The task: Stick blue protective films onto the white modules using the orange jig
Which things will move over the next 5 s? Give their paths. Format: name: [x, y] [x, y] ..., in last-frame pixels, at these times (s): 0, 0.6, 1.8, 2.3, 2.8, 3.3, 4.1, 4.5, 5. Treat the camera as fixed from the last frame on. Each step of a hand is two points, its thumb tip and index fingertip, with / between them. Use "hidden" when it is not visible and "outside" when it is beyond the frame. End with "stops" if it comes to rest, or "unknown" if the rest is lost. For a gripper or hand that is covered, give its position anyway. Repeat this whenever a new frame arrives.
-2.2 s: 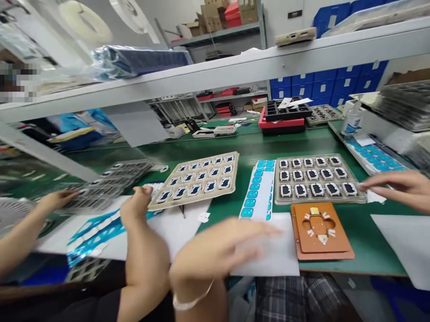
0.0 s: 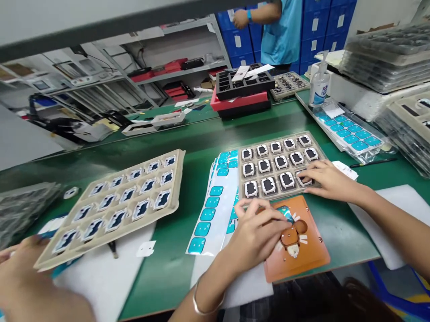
white square module: [304, 178] [300, 197] [288, 216] [286, 217] [286, 217] [294, 218] [312, 168] [304, 173] [304, 173]
blue protective film: [285, 215] [288, 228] [290, 217] [287, 218] [287, 218] [292, 220] [312, 168] [304, 173] [304, 173]
left hand: [279, 223]/[290, 227] [293, 286]/[295, 238] [289, 238]/[281, 208] [289, 233]/[281, 206] [288, 233]/[282, 205] [299, 269]/[292, 200] [223, 189]/[215, 189] [222, 189]/[210, 178] [222, 191]/[214, 182]
right hand: [303, 186]/[296, 176] [310, 204]/[303, 203] [297, 228]/[293, 220] [293, 232]/[288, 221] [293, 230]/[288, 219] [294, 233]/[294, 212] [311, 174]/[306, 164] [313, 171]/[308, 163] [324, 164]/[323, 159]

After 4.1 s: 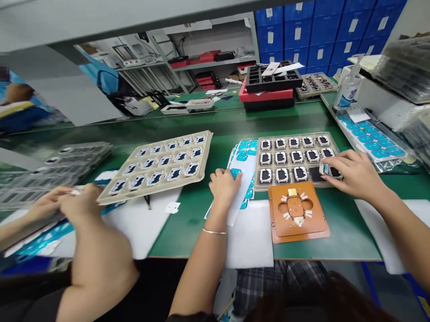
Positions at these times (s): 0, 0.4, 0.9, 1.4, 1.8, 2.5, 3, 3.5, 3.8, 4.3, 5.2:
white square module: [326, 169] [317, 173] stops
white square module: [335, 171] [335, 171] [335, 171] [335, 172] [336, 173] [336, 174] [312, 191] [308, 196] [309, 196] [308, 194] [295, 204]
blue protective film: [326, 169] [317, 172] stops
blue protective film: [235, 173] [235, 170] [234, 170] [233, 172] [234, 173] [234, 172] [258, 183] [297, 202] [298, 206] [298, 205] [295, 203]
left hand: [239, 173]/[232, 173] [239, 173]/[230, 161] [238, 175]/[234, 166] [238, 176]/[232, 168] [239, 175]/[231, 167] [241, 175]/[234, 169] [286, 205]/[294, 205] [296, 232]/[301, 210] [297, 234]/[300, 213] [299, 237]/[302, 212] [294, 218]/[293, 194]
right hand: [324, 173]/[321, 164] [327, 171]/[323, 163] [339, 167]/[338, 163] [335, 172]/[332, 167] [334, 181]/[328, 176] [336, 179]/[330, 178] [319, 194]/[316, 190] [313, 208]/[312, 195] [319, 205]/[314, 196] [317, 203]/[313, 200] [304, 213]/[297, 211]

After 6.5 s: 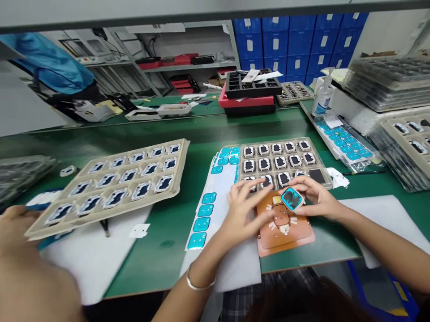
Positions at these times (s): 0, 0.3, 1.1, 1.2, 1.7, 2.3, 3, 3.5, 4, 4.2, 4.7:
white square module: [292, 199] [313, 167] [317, 176] stops
white square module: [309, 158] [309, 158] [309, 158] [308, 159] [309, 161] [290, 198] [294, 201] [291, 204] [281, 209] [281, 211] [279, 212]
blue protective film: [292, 199] [312, 167] hidden hidden hidden hidden hidden hidden hidden hidden hidden
blue protective film: [209, 198] [209, 198] [210, 195] [209, 198] [242, 199] [280, 224] [283, 216] [279, 217] [281, 210] [281, 213] [279, 213]
white film backing sheet: [215, 197] [217, 197] [217, 204] [217, 206] [217, 196] stops
left hand: [269, 209]/[270, 186] [222, 196]/[207, 185] [217, 200]/[210, 192] [216, 200]/[211, 195] [233, 202]/[245, 200] [273, 218]/[283, 219] [268, 217]/[279, 218] [272, 223]/[284, 221] [277, 221]/[275, 202] [283, 227]/[276, 202] [280, 225]/[278, 201]
right hand: [293, 214]/[288, 187] [310, 176]/[309, 158] [310, 168]/[307, 161] [309, 168]/[306, 163] [311, 163]/[312, 157] [301, 204]/[290, 201] [299, 212]/[296, 204] [301, 212]/[298, 208] [290, 219]/[288, 214] [290, 221]/[286, 216] [287, 223]/[286, 217]

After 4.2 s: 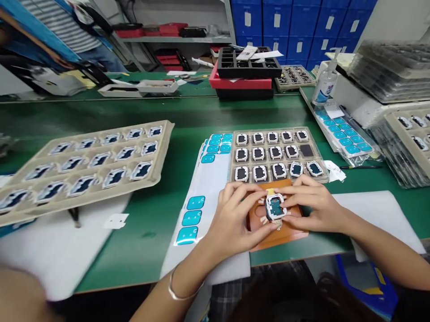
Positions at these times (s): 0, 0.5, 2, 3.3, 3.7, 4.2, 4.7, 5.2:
white square module: [275, 207] [273, 207] [308, 149] stops
white square module: [302, 135] [302, 135] [302, 135] [289, 200] [290, 200] [289, 199] [289, 199] [275, 205]
blue protective film: [196, 203] [196, 203] [196, 203] [202, 187] [203, 190] [277, 209] [275, 208] [275, 206]
white film backing sheet: [205, 188] [205, 188] [205, 188] [209, 185] [209, 179] stops
left hand: [276, 222]/[270, 195] [273, 220]/[272, 195] [203, 201]/[200, 183] [203, 188]/[209, 180] [206, 186]/[209, 188] [265, 212]/[276, 211] [275, 234]/[278, 217] [277, 226]/[269, 196]
right hand: [284, 216]/[280, 210] [281, 218]/[280, 212] [313, 153]/[306, 148] [297, 204]/[294, 198] [296, 210]/[296, 200] [297, 208]/[292, 201] [297, 208]/[292, 202] [282, 219]/[280, 211]

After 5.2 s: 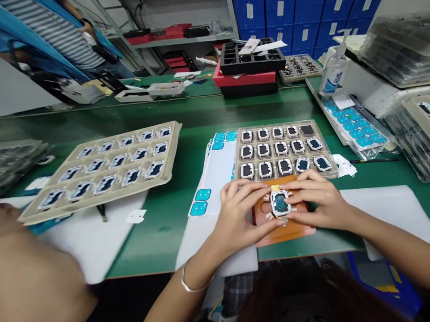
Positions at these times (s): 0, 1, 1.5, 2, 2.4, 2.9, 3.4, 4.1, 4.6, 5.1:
white square module: [280, 202] [285, 207] [287, 213] [288, 217] [288, 212] [291, 205] [287, 207] [308, 159] [308, 128] [308, 128]
blue protective film: [280, 203] [284, 207] [286, 212] [288, 216] [287, 211] [291, 203] [289, 205] [308, 159] hidden hidden
left hand: [283, 222]/[275, 193] [288, 233]/[290, 189] [275, 209]/[283, 202] unknown
right hand: [288, 216]/[286, 207] [286, 221]/[285, 195] [289, 234]/[281, 197] [289, 243]/[278, 202] [293, 231]/[280, 199] [298, 224]/[284, 191] [295, 223]/[284, 193] [308, 170]/[308, 151] [313, 131]/[307, 129] [295, 137]/[289, 134]

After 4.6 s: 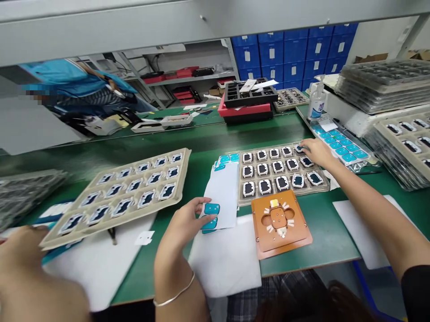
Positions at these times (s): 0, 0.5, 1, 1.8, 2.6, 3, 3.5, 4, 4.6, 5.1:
white square module: [287, 150] [286, 151] [284, 187] [288, 200] [286, 200] [274, 210] [274, 210] [275, 212] [287, 208] [284, 226]
blue protective film: [212, 208] [205, 214] [229, 213] [277, 210] [276, 209] [273, 210] [274, 210] [275, 212] [287, 208] [284, 226]
left hand: [216, 214]/[212, 204] [212, 210]/[211, 210] [263, 222]/[273, 220] [280, 248]/[282, 218] [282, 242]/[282, 221] [280, 231]/[273, 204] [279, 230]/[275, 202] [281, 231]/[280, 204] [281, 230]/[285, 206] [273, 220]/[276, 226]
right hand: [305, 150]/[300, 148] [290, 155]/[284, 153] [301, 196]/[292, 196] [297, 216]/[293, 204] [295, 216]/[293, 206] [284, 229]/[282, 217] [284, 228]/[281, 216] [284, 226]/[283, 216] [290, 224]/[284, 198] [290, 243]/[281, 212]

